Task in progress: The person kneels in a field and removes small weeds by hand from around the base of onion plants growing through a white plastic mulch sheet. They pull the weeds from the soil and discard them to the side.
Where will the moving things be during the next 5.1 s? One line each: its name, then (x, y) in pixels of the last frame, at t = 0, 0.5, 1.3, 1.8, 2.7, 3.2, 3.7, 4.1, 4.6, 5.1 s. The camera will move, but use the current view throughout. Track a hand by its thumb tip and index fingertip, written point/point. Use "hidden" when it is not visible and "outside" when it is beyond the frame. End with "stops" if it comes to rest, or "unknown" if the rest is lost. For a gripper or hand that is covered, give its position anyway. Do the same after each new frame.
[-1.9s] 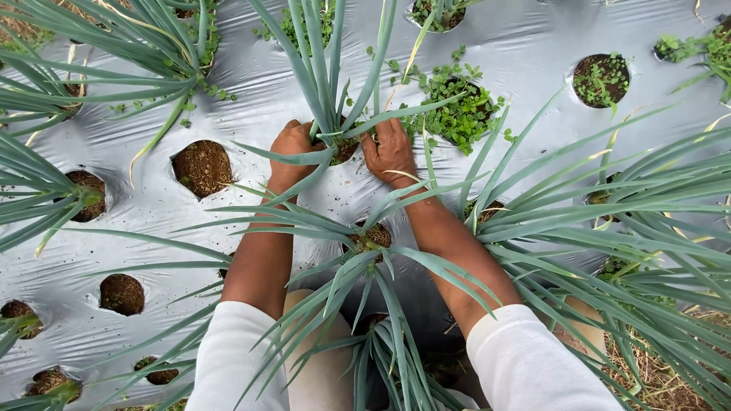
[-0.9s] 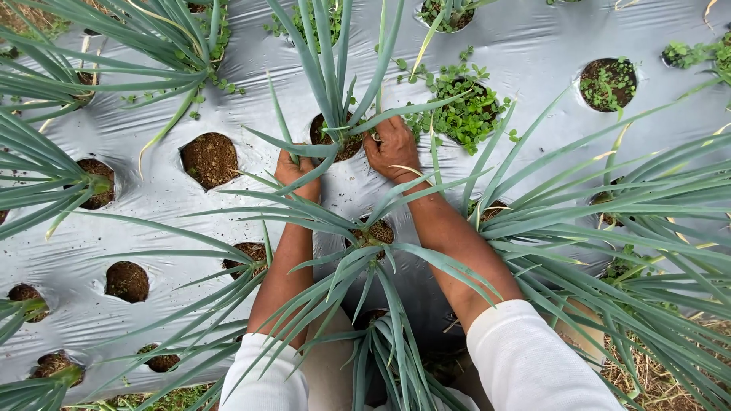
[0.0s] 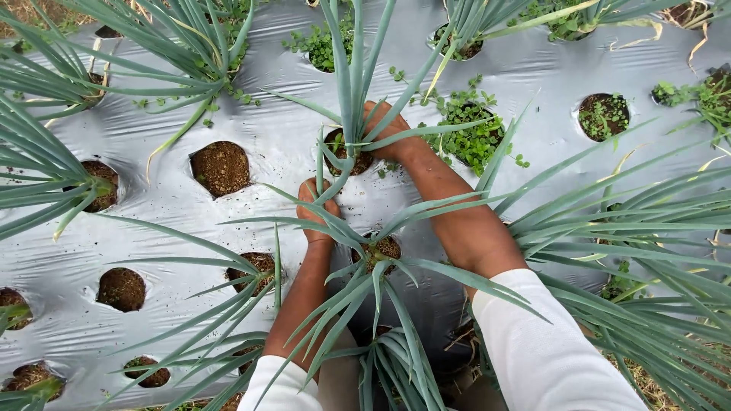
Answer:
weed clump with a green onion leaf: (319, 179) (315, 178) (322, 175) (318, 169) (308, 191) outside outside outside hidden hidden
bunch of leafy weeds with a yellowed stalk: (371, 108) (366, 107) (373, 111) (378, 107) (439, 91) outside outside hidden hidden hidden
left hand: (326, 182)/(324, 184) (324, 181)/(323, 186) (328, 179)/(327, 180) (329, 178)/(327, 178) (335, 175)/(341, 178) outside/(166, 398) outside outside (427, 407)/(428, 373) (464, 284)/(442, 254)
right hand: (374, 133)/(363, 131) (362, 137)/(354, 132) (366, 135)/(362, 143) (374, 130)/(373, 129) (434, 111)/(434, 109) outside outside outside unknown

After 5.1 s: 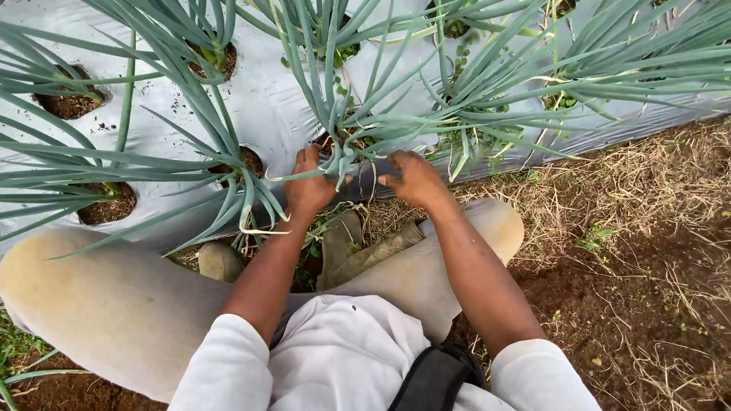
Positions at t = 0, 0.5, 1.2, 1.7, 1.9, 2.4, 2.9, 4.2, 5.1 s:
left hand: (343, 179)/(320, 154) (354, 163)/(323, 148) (361, 150)/(338, 137) (345, 160)/(333, 142) (342, 159)/(333, 143) (344, 155)/(329, 159) (352, 153)/(339, 146) (321, 171)/(318, 160) (325, 165)/(327, 171)
right hand: (384, 181)/(390, 166) (363, 160)/(361, 160) (366, 201)/(371, 193) (363, 150)/(368, 153) (361, 160)/(362, 163) (345, 192)/(348, 189) (355, 170)/(355, 170) (344, 158)/(341, 160) (344, 167)/(345, 166)

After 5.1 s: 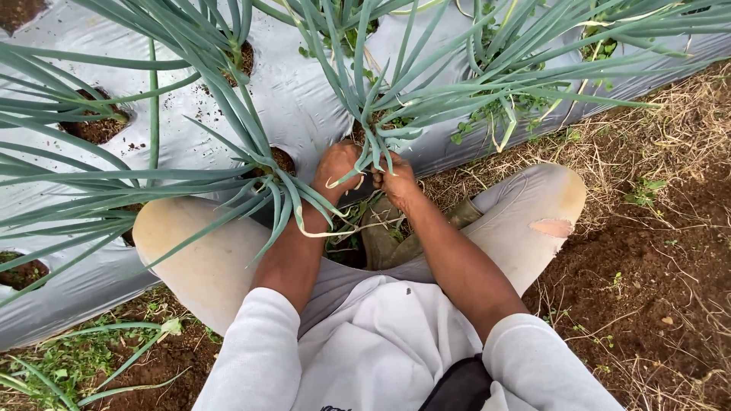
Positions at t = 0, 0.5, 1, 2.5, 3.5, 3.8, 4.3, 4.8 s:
left hand: (355, 161)/(357, 167) (378, 195)/(361, 189) (383, 172)/(369, 153) (387, 173)/(372, 154) (377, 157)/(363, 145) (373, 172)/(360, 147) (371, 170)/(357, 156) (366, 168)/(351, 159)
right hand: (375, 161)/(376, 160) (382, 168)/(389, 164) (404, 145)/(406, 146) (419, 136)/(420, 130) (428, 135)/(422, 124) (401, 134)/(401, 133) (396, 153)/(401, 159) (388, 249)/(379, 241)

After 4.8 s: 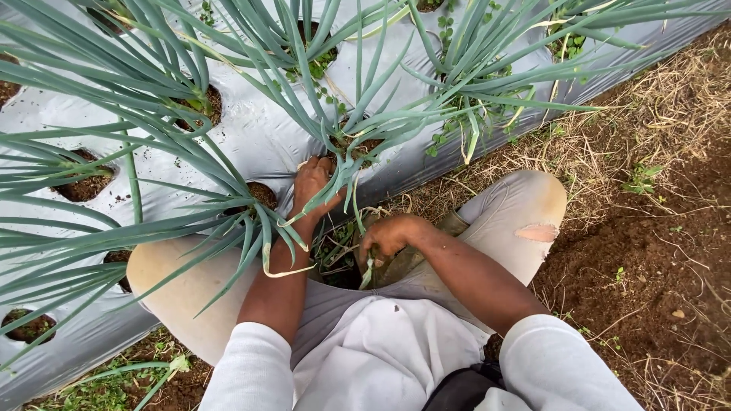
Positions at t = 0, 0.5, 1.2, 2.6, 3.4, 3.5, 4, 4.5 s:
thin green onion leaf piece: hidden hidden hidden (384, 240) (402, 235) (402, 235) hidden hidden
left hand: (345, 182)/(329, 175) (341, 178)/(332, 159) (341, 136)/(341, 127) (350, 246)/(348, 245) (352, 174)/(354, 174) (368, 190)/(364, 197) (356, 154)/(347, 148) (327, 158)/(314, 140)
right hand: (375, 260)/(367, 252) (375, 167)/(385, 140) (373, 172)/(373, 146) (377, 166)/(381, 147) (381, 164)/(385, 156) (386, 160)/(390, 153) (397, 152)/(399, 147) (330, 112)/(327, 105)

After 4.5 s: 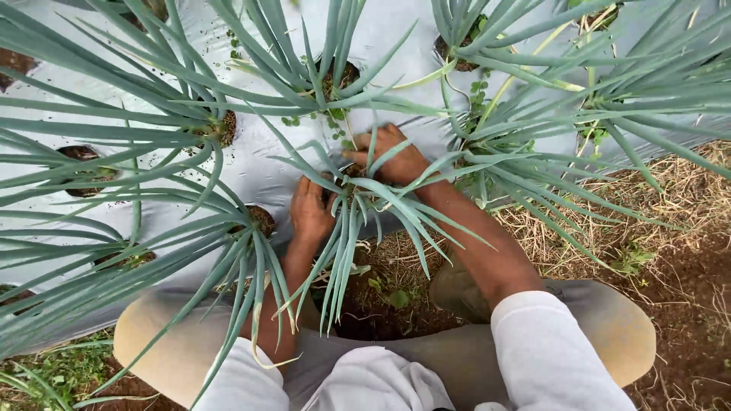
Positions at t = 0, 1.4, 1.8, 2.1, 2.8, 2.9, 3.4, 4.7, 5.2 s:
left hand: (333, 198)/(325, 178) (323, 179)/(321, 167) (331, 149)/(304, 125) (351, 136)/(314, 112) (346, 133)/(314, 107) (339, 132)/(315, 107) (329, 131)/(314, 107) (323, 110)/(320, 111) (313, 117)/(304, 112)
right hand: (351, 161)/(350, 154) (358, 166)/(373, 167) (380, 133)/(381, 116) (356, 113)/(362, 91) (381, 86)/(383, 82) (361, 108)/(363, 90) (342, 110)/(357, 86) (354, 106)/(351, 98) (359, 106)/(355, 94)

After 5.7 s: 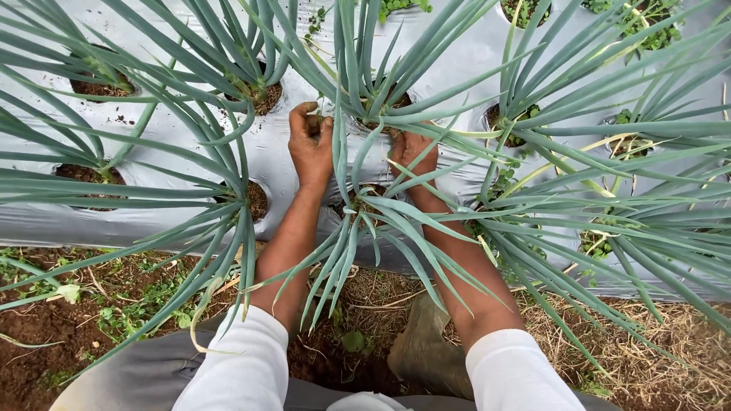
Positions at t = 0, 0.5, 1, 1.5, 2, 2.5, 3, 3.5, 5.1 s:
withered onion leaf with small weeds: (318, 112) (312, 111) (306, 110) (300, 109) (327, 91) (326, 100) (326, 109) (325, 118) hidden
left hand: (323, 119)/(312, 109) (350, 120)/(348, 129) (362, 101)/(357, 125) (303, 112)/(302, 111) (348, 101)/(350, 93) (352, 109)/(352, 98) (346, 107)/(346, 105) (341, 123)/(331, 122) (345, 138)/(354, 148)
right hand: (395, 129)/(397, 117) (395, 132)/(397, 121) (395, 126)/(398, 114) (392, 129)/(393, 118) (400, 140)/(403, 134) (403, 140)/(397, 137) (393, 129)/(394, 116) (404, 116)/(417, 103) (400, 171)/(405, 167)

